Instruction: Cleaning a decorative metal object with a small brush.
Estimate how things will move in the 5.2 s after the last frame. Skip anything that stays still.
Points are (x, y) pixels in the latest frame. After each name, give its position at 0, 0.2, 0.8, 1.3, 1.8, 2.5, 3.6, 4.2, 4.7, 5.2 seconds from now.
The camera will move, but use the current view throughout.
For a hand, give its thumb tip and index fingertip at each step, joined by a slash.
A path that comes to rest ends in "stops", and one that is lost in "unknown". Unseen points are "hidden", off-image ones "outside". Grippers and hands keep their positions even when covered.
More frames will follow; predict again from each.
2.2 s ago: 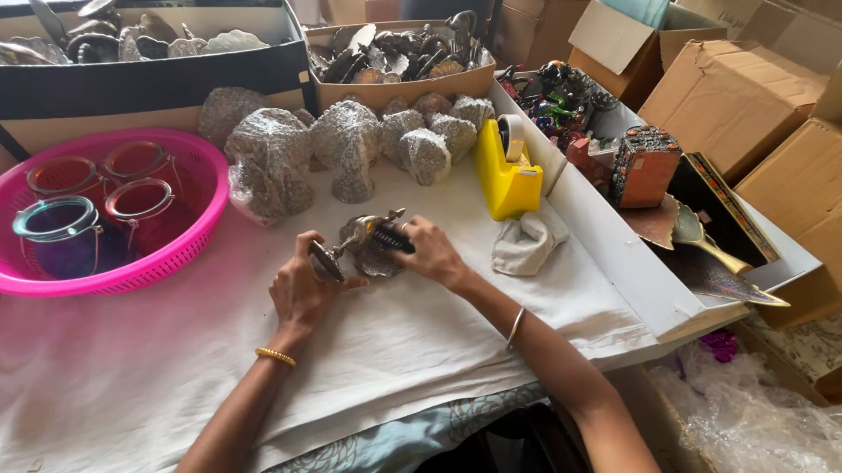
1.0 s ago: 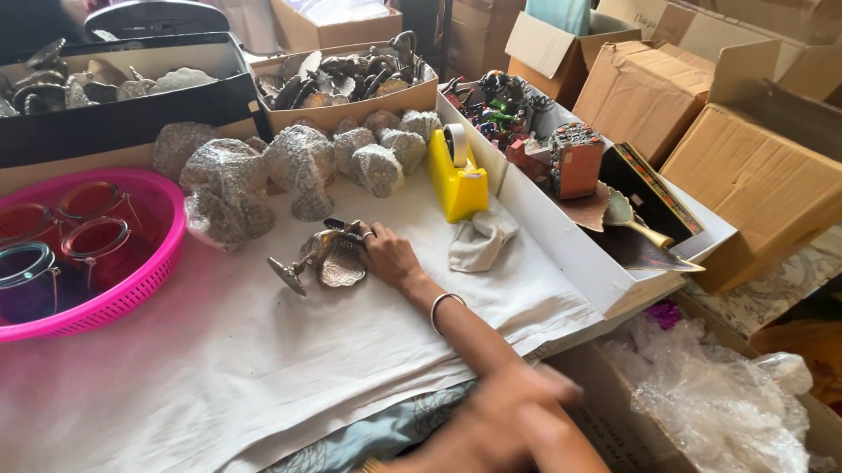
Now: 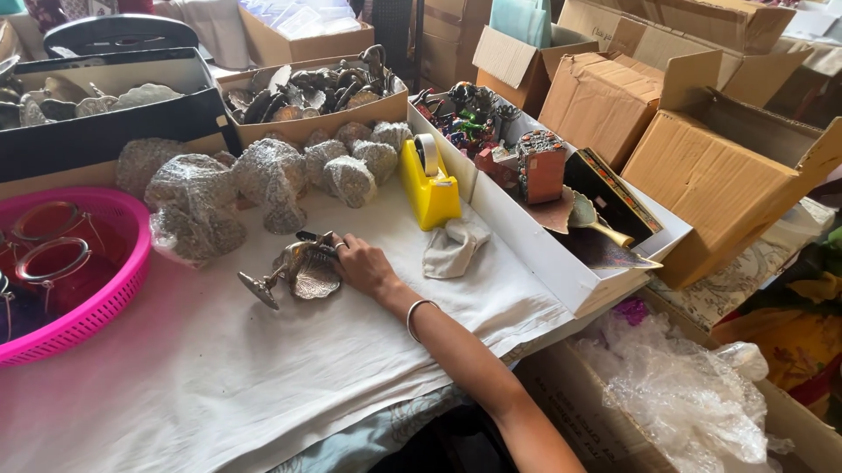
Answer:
small black brush: (318, 239) (317, 240) (333, 242) (332, 260) (336, 256) (321, 267) (329, 272) (337, 265) (324, 286) (326, 280)
left hand: outside/(677, 472) (612, 458)/(633, 428) (293, 294)/(247, 248) (288, 312)/(233, 260) (287, 311)/(234, 260) (287, 310)/(233, 259) (288, 317)/(231, 260) (291, 322)/(221, 259) stops
right hand: (333, 261)/(335, 234) (332, 263)/(335, 235) (343, 261)/(345, 233) (336, 278)/(331, 247) (338, 276)/(335, 253) (328, 281)/(327, 259) (338, 284)/(338, 264) (344, 282)/(343, 261) (335, 298)/(333, 278) (336, 291)/(333, 271)

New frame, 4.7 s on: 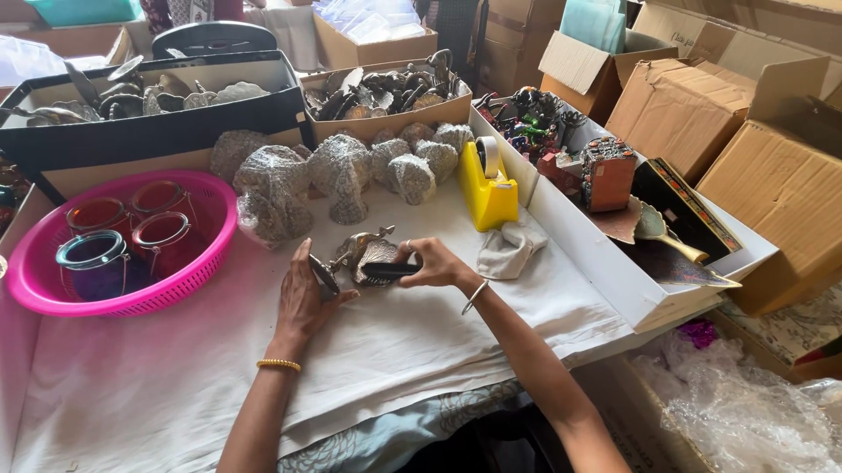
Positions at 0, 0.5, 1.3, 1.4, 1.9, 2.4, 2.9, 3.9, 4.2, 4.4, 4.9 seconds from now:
small black brush: (391, 271) (392, 265) (398, 254) (404, 252) (388, 268) (387, 261) (392, 260) (411, 244) (397, 262) (404, 244) (386, 256)
left hand: (358, 301)/(306, 239) (356, 300)/(305, 240) (354, 300)/(306, 240) (354, 300)/(305, 241) (355, 301)/(306, 240) (354, 301)/(307, 240) (354, 301)/(307, 241) (351, 282)/(304, 245) stops
right hand: (400, 283)/(399, 264) (401, 276)/(399, 257) (403, 269)/(403, 251) (404, 270)/(404, 252) (396, 281)/(392, 260) (391, 277)/(386, 256) (399, 276)/(392, 257) (413, 262)/(415, 241) (406, 275)/(401, 255) (407, 259)/(411, 240) (388, 267)/(390, 246)

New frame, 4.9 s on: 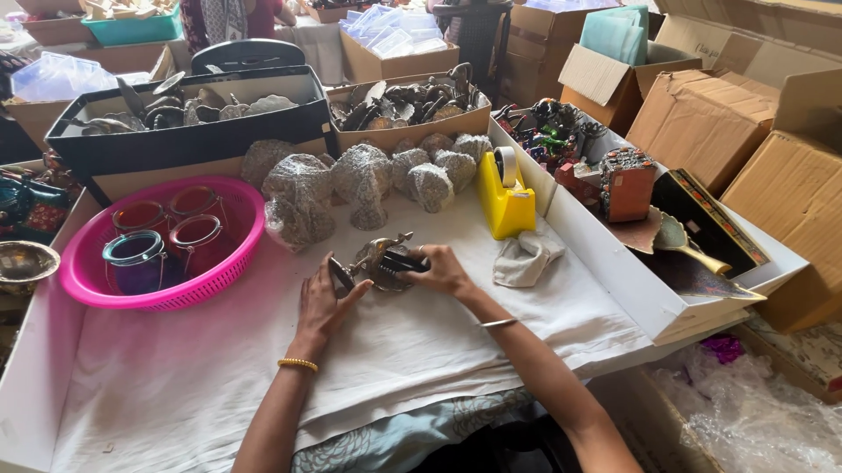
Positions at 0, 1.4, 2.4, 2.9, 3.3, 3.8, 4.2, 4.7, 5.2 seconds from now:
small black brush: (405, 261) (410, 250) (418, 262) (412, 267) (400, 268) (397, 248) (399, 248) (401, 243) (390, 262)
right hand: (407, 272)/(408, 251) (412, 266)/(415, 243) (430, 278)/(425, 259) (424, 280)/(417, 259) (396, 282)/(390, 249) (400, 264)/(400, 236) (402, 263)/(403, 233) (404, 262)/(407, 234) (402, 272)/(396, 242)

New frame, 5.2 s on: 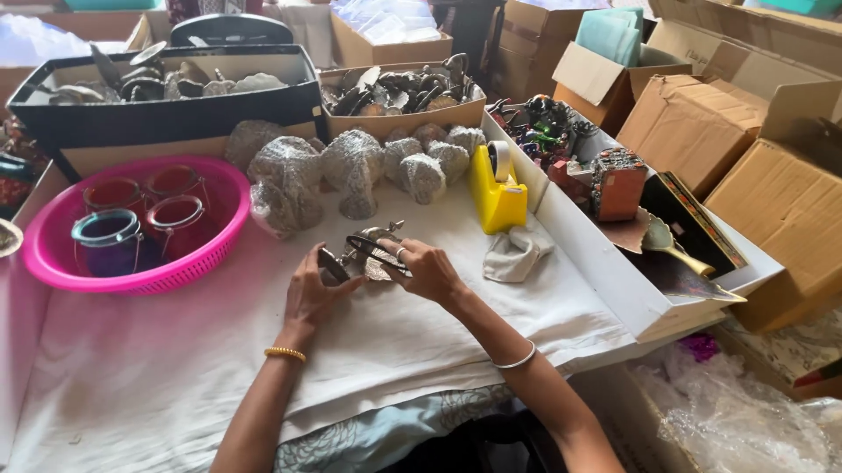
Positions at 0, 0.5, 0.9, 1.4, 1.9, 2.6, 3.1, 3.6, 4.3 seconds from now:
small black brush: (379, 255) (388, 256) (381, 260) (387, 243) (398, 228) (414, 232) (404, 235) (426, 214) (383, 250)
left hand: (365, 282)/(319, 244) (353, 284)/(310, 227) (348, 283)/(327, 239) (348, 284)/(329, 239) (348, 284)/(329, 241) (348, 282)/(328, 241) (357, 289)/(336, 247) (372, 300)/(334, 257) (347, 292)/(341, 257)
right hand: (390, 266)/(385, 235) (390, 262)/(385, 241) (394, 261)/(382, 235) (402, 252)/(385, 232) (402, 246)/(402, 214) (412, 240)/(415, 218) (409, 244)/(414, 218) (430, 222)/(439, 214) (397, 257)/(398, 235)

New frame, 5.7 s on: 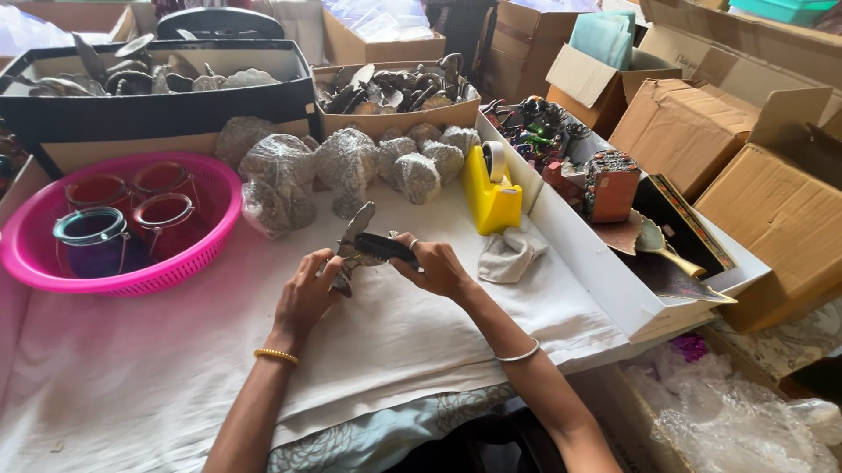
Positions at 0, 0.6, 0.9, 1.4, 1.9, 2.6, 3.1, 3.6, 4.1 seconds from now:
small black brush: (387, 248) (396, 239) (418, 219) (406, 235) (408, 225) (400, 226) (394, 230) (406, 225) (408, 226)
left hand: (337, 293)/(339, 259) (338, 292)/(333, 261) (340, 292)/(330, 258) (340, 291)/(332, 259) (345, 289)/(329, 254) (353, 278)/(323, 253) stops
right hand: (395, 255)/(398, 235) (399, 251)/(405, 234) (419, 231)/(428, 220) (408, 247)/(412, 230) (410, 237)/(419, 223) (403, 238)/(415, 221) (402, 240)/(411, 221) (409, 234)/(420, 220) (412, 233)/(422, 218)

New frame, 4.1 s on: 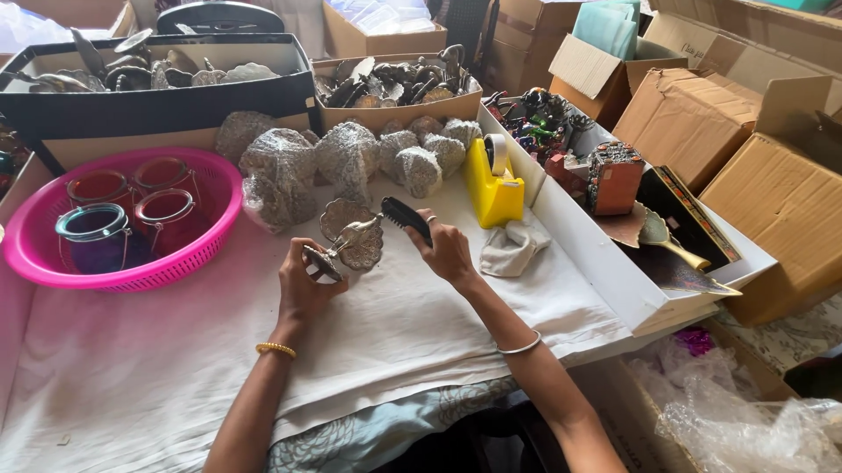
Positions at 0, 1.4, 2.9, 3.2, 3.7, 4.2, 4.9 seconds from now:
silver metal peacock ornament: (347, 239) (346, 242) (350, 235) (348, 238) (348, 243) (356, 249) (370, 246)
small black brush: (407, 219) (382, 243) (362, 257) (372, 240) (370, 256) (361, 256) (390, 220)
left hand: (349, 273)/(321, 249) (349, 274)/(318, 248) (357, 279)/(325, 238) (358, 276)/(324, 243) (358, 269)/(318, 260) (369, 279)/(323, 261) (373, 284)/(339, 230)
right hand: (410, 227)/(420, 212) (388, 252)/(393, 231) (371, 261)/(376, 235) (378, 251)/(383, 226) (381, 267)/(382, 242) (374, 263)/(367, 233) (400, 234)/(404, 210)

